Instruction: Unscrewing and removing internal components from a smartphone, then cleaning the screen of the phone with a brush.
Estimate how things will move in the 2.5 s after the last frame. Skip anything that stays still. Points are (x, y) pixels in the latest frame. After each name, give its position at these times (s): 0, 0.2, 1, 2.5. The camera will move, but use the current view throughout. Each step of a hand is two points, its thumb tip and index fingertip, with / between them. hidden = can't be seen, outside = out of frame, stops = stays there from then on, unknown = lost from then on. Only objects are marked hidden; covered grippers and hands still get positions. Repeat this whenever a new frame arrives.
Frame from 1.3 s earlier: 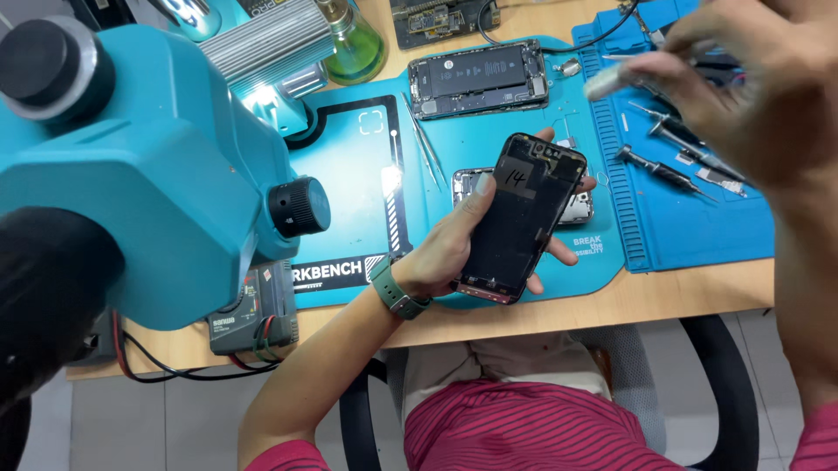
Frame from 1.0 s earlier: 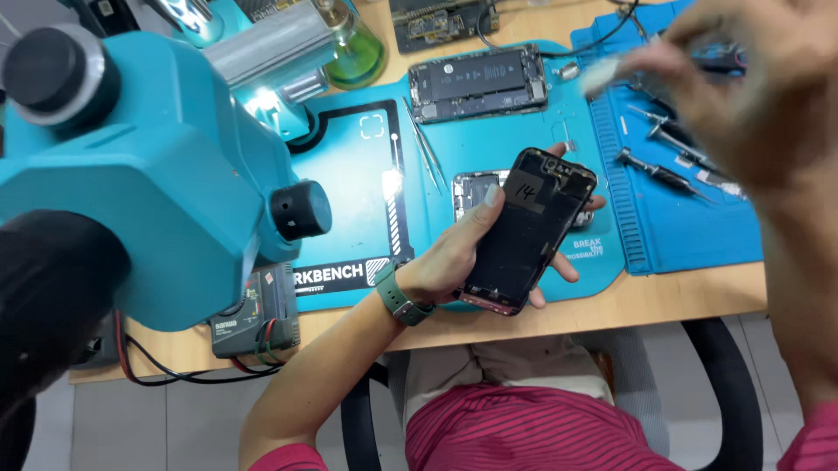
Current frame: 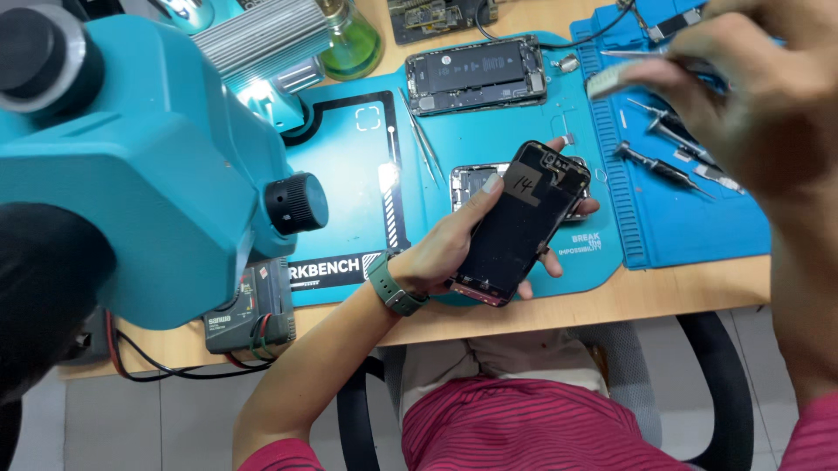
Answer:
black phone screen labeled 14: (520, 224) (519, 220) (520, 218) (501, 189)
clear-handled cleaning brush: (661, 65) (675, 73) (702, 106) (562, 207)
left hand: (501, 185)/(564, 155) (501, 181)/(574, 185) (494, 183)/(555, 140) (515, 207)/(516, 148)
right hand: (620, 85)/(683, 60) (572, 125)/(626, 104) (643, 110)/(700, 96) (572, 224)/(548, 202)

